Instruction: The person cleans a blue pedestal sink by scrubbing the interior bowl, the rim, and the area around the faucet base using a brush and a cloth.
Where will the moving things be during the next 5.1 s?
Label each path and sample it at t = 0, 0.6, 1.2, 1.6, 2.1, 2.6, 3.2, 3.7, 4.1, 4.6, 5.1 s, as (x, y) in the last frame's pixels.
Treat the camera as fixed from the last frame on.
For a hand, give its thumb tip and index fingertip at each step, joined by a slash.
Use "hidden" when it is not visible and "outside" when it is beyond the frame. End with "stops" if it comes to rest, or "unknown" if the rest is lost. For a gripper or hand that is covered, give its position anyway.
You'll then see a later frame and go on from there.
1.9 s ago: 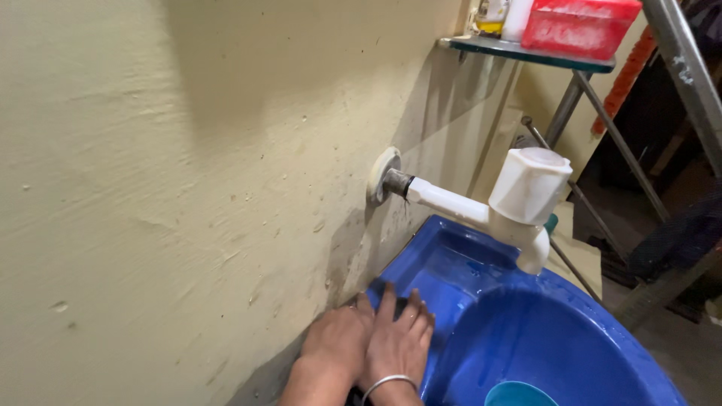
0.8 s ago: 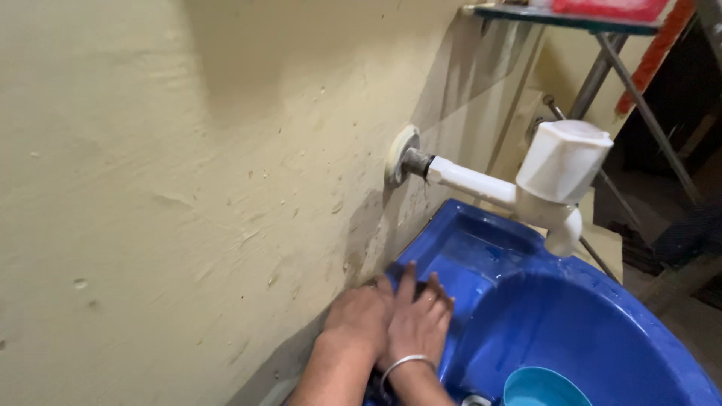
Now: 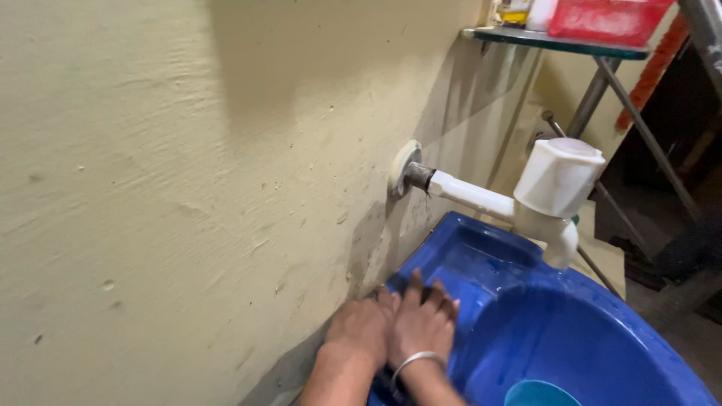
black scrub brush with white bristles: (415, 324) (437, 290) (404, 340) (421, 314) (437, 291) (414, 328) (434, 291) (426, 301) (416, 319) (412, 326) (431, 290)
left hand: (375, 332)/(374, 286) (370, 336)/(379, 286) (374, 325)/(380, 291) (376, 321)/(379, 296) (373, 316)/(378, 293) (379, 324)/(379, 296) (374, 315)/(379, 287) (372, 320)/(377, 293) (371, 326)/(377, 292) (370, 319)/(376, 285) (363, 317)/(373, 279)
right hand: (391, 295)/(421, 268) (432, 250)/(451, 234) (388, 316)/(412, 276) (415, 272)/(435, 253) (431, 253)/(449, 241) (405, 289)/(421, 277) (436, 250)/(449, 249) (430, 253)/(439, 252) (414, 270)/(424, 267) (403, 271)/(414, 267) (432, 248)/(441, 243)

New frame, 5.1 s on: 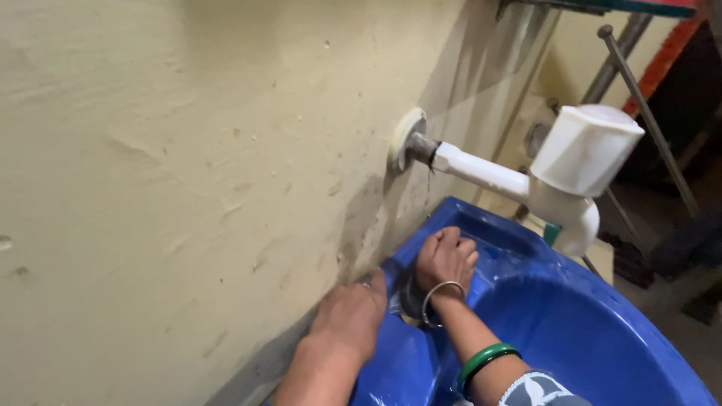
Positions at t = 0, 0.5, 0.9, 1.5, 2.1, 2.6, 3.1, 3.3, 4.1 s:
black scrub brush with white bristles: (431, 284) (429, 288) (408, 319) (436, 277) (418, 302) (404, 328) (427, 287) (420, 300) (437, 272)
right hand: (434, 240)/(443, 235) (433, 238)/(443, 233) (408, 273)/(416, 266) (437, 229)/(449, 228) (417, 251)/(427, 249) (382, 282)/(402, 278) (430, 238)/(445, 236) (427, 247)/(440, 243) (431, 230)/(451, 225)

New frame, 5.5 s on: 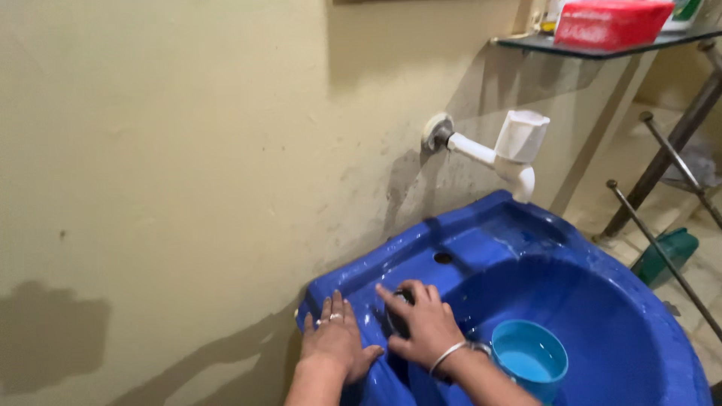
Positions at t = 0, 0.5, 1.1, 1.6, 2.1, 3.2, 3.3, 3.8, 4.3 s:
black scrub brush with white bristles: (406, 319) (398, 336) (402, 353) outside outside outside outside outside outside
left hand: (380, 354)/(342, 296) outside/(349, 299) (370, 404)/(351, 305) outside/(370, 331) outside outside outside outside outside
right hand: (392, 346)/(377, 286) (393, 362)/(371, 301) (376, 357)/(396, 300) outside/(421, 392) outside outside outside outside/(668, 405) outside

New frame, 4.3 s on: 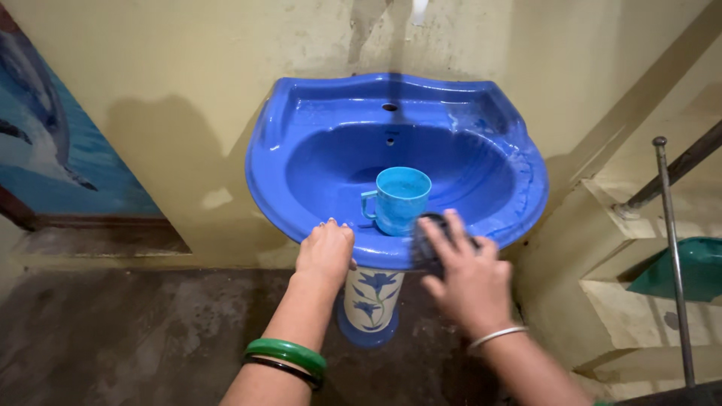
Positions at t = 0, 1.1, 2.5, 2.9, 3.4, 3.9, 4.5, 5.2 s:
black scrub brush with white bristles: (438, 245) (390, 228) (339, 229) (373, 229) (391, 227) (405, 231) (384, 234) (328, 205)
left hand: (349, 263)/(341, 240) (332, 264)/(321, 233) (329, 274)/(326, 218) (332, 273)/(325, 222) (299, 244)/(297, 201) (287, 220)/(293, 200) (277, 195)/(285, 195) (278, 165)/(289, 166)
right hand: (428, 285)/(424, 217) (381, 255)/(378, 206) (330, 249)/(339, 201) (359, 249)/(367, 205) (367, 236)/(374, 216) (377, 240)/(378, 228) (356, 233)/(364, 229) (302, 187)/(314, 201)

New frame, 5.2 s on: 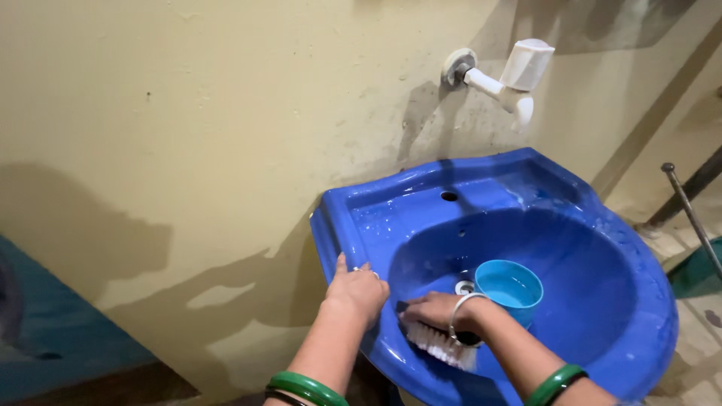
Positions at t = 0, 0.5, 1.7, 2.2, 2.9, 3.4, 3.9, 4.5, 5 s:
black scrub brush with white bristles: (440, 333) (435, 333) (500, 376) (616, 361) (662, 349) (657, 336) (650, 350) (666, 297) (666, 330)
left hand: (368, 301)/(374, 294) (368, 291)/(377, 278) outside/(455, 380) outside/(502, 375) outside/(533, 382) outside/(576, 357) outside/(565, 354) (614, 399)/(570, 347) (616, 400)/(578, 355)
right hand: (407, 321)/(411, 326) (404, 305)/(411, 317) outside/(480, 344) (602, 398)/(583, 331) (646, 390)/(634, 320) (650, 378)/(642, 314) (642, 392)/(630, 326) (652, 328)/(643, 276) (656, 365)/(643, 304)

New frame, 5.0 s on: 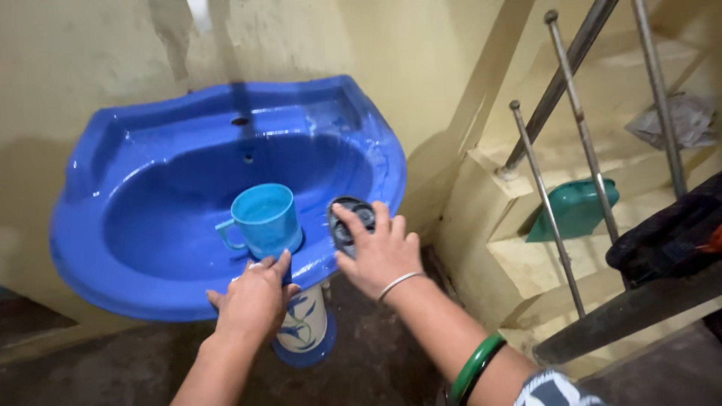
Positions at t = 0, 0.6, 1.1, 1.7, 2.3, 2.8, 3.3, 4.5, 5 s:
black scrub brush with white bristles: (354, 228) (352, 152) (336, 106) (337, 99) (323, 118) (326, 126) hidden (321, 127) (314, 122)
left hand: (297, 287)/(286, 253) (259, 159)/(258, 134) (254, 92)/(259, 69) (253, 103)/(269, 84) (253, 104)/(263, 98) (248, 100)/(272, 92) (270, 128)/(290, 105) (245, 155)/(291, 120) (251, 155)/(294, 119)
right hand: (337, 258)/(339, 204) (322, 139)/(347, 116) (308, 96)/(338, 77) (316, 99)/(342, 79) (304, 121)/(325, 102) (306, 130)/(326, 111) (312, 120)/(332, 101) (313, 133)/(317, 116) (307, 131)/(315, 112)

